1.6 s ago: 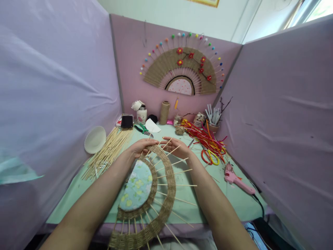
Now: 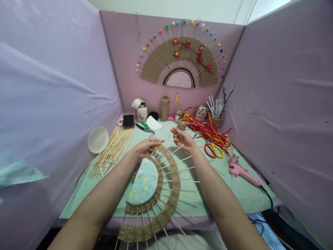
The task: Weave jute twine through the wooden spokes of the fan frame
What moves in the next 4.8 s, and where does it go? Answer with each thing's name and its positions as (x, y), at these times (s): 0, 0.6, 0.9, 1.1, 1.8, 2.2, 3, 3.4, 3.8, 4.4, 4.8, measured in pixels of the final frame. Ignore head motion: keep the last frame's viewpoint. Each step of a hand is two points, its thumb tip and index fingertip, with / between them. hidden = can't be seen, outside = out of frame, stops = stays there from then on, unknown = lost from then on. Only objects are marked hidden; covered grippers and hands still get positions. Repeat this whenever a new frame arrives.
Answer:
semicircular woven fan frame with wooden spokes: (157, 186) (157, 186) (157, 186) (157, 185) (154, 187) (154, 186) (158, 177) (159, 178) (158, 174) (150, 179) (155, 168)
strand of jute twine: (169, 135) (170, 132) (172, 137) (170, 141) (170, 148) (173, 143) (172, 147) (171, 148) (171, 147) (168, 143) (169, 137)
left hand: (162, 143)/(164, 142) (162, 143)/(164, 142) (162, 143)/(164, 142) (161, 143)/(163, 141) (159, 144)/(157, 140) (158, 144)/(157, 141) (152, 137)/(151, 133) (147, 142)/(155, 139) (147, 156)/(157, 144) (145, 151)/(157, 143) (146, 141)/(151, 135)
right hand: (176, 130)/(175, 128) (181, 125)/(177, 128) (179, 128)/(180, 135) (173, 142)/(175, 143) (174, 151)/(174, 152) (178, 139)/(181, 143) (173, 146)/(175, 148) (171, 152)/(175, 153) (172, 150)/(174, 150) (175, 145)/(177, 147) (174, 141)/(174, 142)

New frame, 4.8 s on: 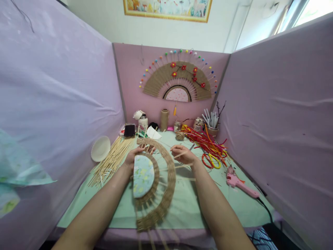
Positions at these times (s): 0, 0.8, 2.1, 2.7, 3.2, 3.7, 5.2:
semicircular woven fan frame with wooden spokes: (154, 177) (158, 182) (157, 180) (156, 170) (153, 163) (152, 160) (132, 146)
strand of jute twine: (167, 147) (168, 148) (169, 150) (169, 148) (172, 144) (172, 142) (181, 131)
left hand: (146, 150)/(151, 144) (138, 146)/(153, 139) (141, 163)/(151, 150) (142, 154)/(147, 142) (140, 150)/(144, 141) (139, 149)/(142, 139) (118, 140)/(121, 137)
right hand: (172, 151)/(172, 151) (173, 149)/(174, 151) (174, 155)/(178, 156) (176, 151)/(173, 150) (178, 147)/(177, 147) (178, 144)/(179, 145) (194, 136)/(196, 141)

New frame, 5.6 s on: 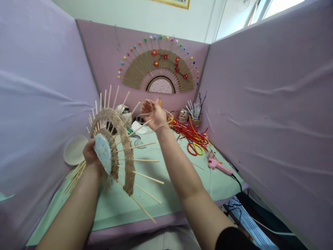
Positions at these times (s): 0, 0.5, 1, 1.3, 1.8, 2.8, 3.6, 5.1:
semicircular woven fan frame with wooden spokes: (111, 147) (115, 145) (143, 153) (145, 151) (144, 149) (141, 147) (140, 144) (147, 139)
strand of jute twine: (142, 115) (161, 146) (155, 146) (157, 146) (162, 139) (168, 147) (169, 146) hidden
left hand: (95, 140)/(100, 135) (99, 139)/(103, 135) (125, 145)/(128, 132) (127, 145)/(129, 132) (126, 144)/(126, 132) (123, 143)/(123, 131) (121, 141)/(120, 130) (136, 148)/(139, 142)
right hand: (157, 98)/(148, 101) (169, 137)/(169, 136) (160, 134)/(155, 132) (162, 135)/(157, 138) (164, 139)/(161, 138) (174, 132)/(174, 137) (178, 128)/(174, 136) (161, 139)/(160, 137)

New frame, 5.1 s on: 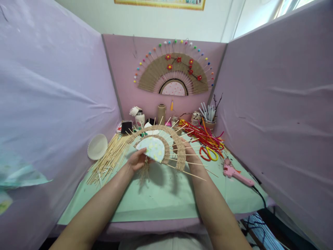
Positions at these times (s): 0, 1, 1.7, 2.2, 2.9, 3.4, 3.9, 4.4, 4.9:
semicircular woven fan frame with wooden spokes: (158, 140) (150, 138) (146, 134) (145, 132) (143, 131) stops
strand of jute twine: hidden (180, 148) (178, 149) (171, 160) (174, 154) (176, 151) (175, 151) (174, 153) (173, 154)
left hand: (148, 148)/(151, 142) (142, 146)/(144, 142) (141, 145)/(144, 139) (141, 144)/(142, 137) (139, 143)/(141, 137) (141, 143)/(141, 138) (140, 142)/(140, 135) stops
right hand: (172, 141)/(172, 139) (189, 133)/(188, 138) (182, 138)/(184, 141) (177, 142)/(176, 144) (185, 138)/(185, 142) (189, 136)/(190, 142) (192, 135)/(190, 141) (181, 143)/(180, 141) (175, 146)/(176, 148)

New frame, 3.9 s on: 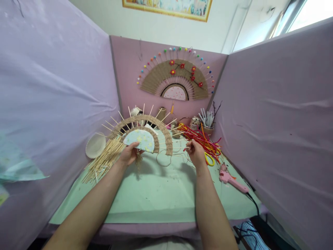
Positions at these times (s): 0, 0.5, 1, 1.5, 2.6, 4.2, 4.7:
semicircular woven fan frame with wooden spokes: (144, 131) (144, 130) (144, 130) (142, 130) (144, 131) (151, 144) (152, 144)
strand of jute twine: (174, 154) (174, 156) (173, 157) (173, 156) (172, 159) (177, 178) (178, 178)
right hand: (191, 139)/(189, 145) (181, 146)/(180, 145) (175, 149)/(175, 151) (181, 146)/(178, 146) (172, 151)/(172, 153) (174, 150)/(179, 156) (173, 150)/(178, 156)

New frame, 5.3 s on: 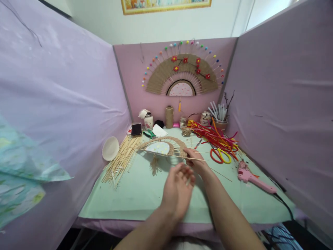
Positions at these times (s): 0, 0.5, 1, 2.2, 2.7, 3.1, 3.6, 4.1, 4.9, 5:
semicircular woven fan frame with wooden spokes: (161, 143) (165, 136) (160, 131) (154, 130) (150, 131) (151, 132) (151, 132) (155, 132) (168, 142) (168, 142)
strand of jute twine: (174, 163) (190, 175) (187, 175) (183, 162) (184, 161) (184, 160) (185, 159) (184, 160) (190, 178) (190, 179)
left hand: (178, 166)/(180, 165) (167, 144)/(170, 141) (162, 140)/(165, 137) (162, 143)/(161, 141) (159, 142)/(159, 140) (160, 143)/(160, 140) (160, 143)/(160, 140) (163, 143)/(163, 141) (177, 151)/(179, 149) (180, 153)/(184, 151)
right hand: (183, 148)/(188, 153) (184, 146)/(187, 152) (180, 155)/(182, 160) (185, 148)/(187, 154) (187, 148)/(192, 149) (190, 145)/(194, 147) (193, 146)/(196, 145) (190, 146)/(192, 146) (185, 149)/(187, 147) (186, 149)/(187, 148)

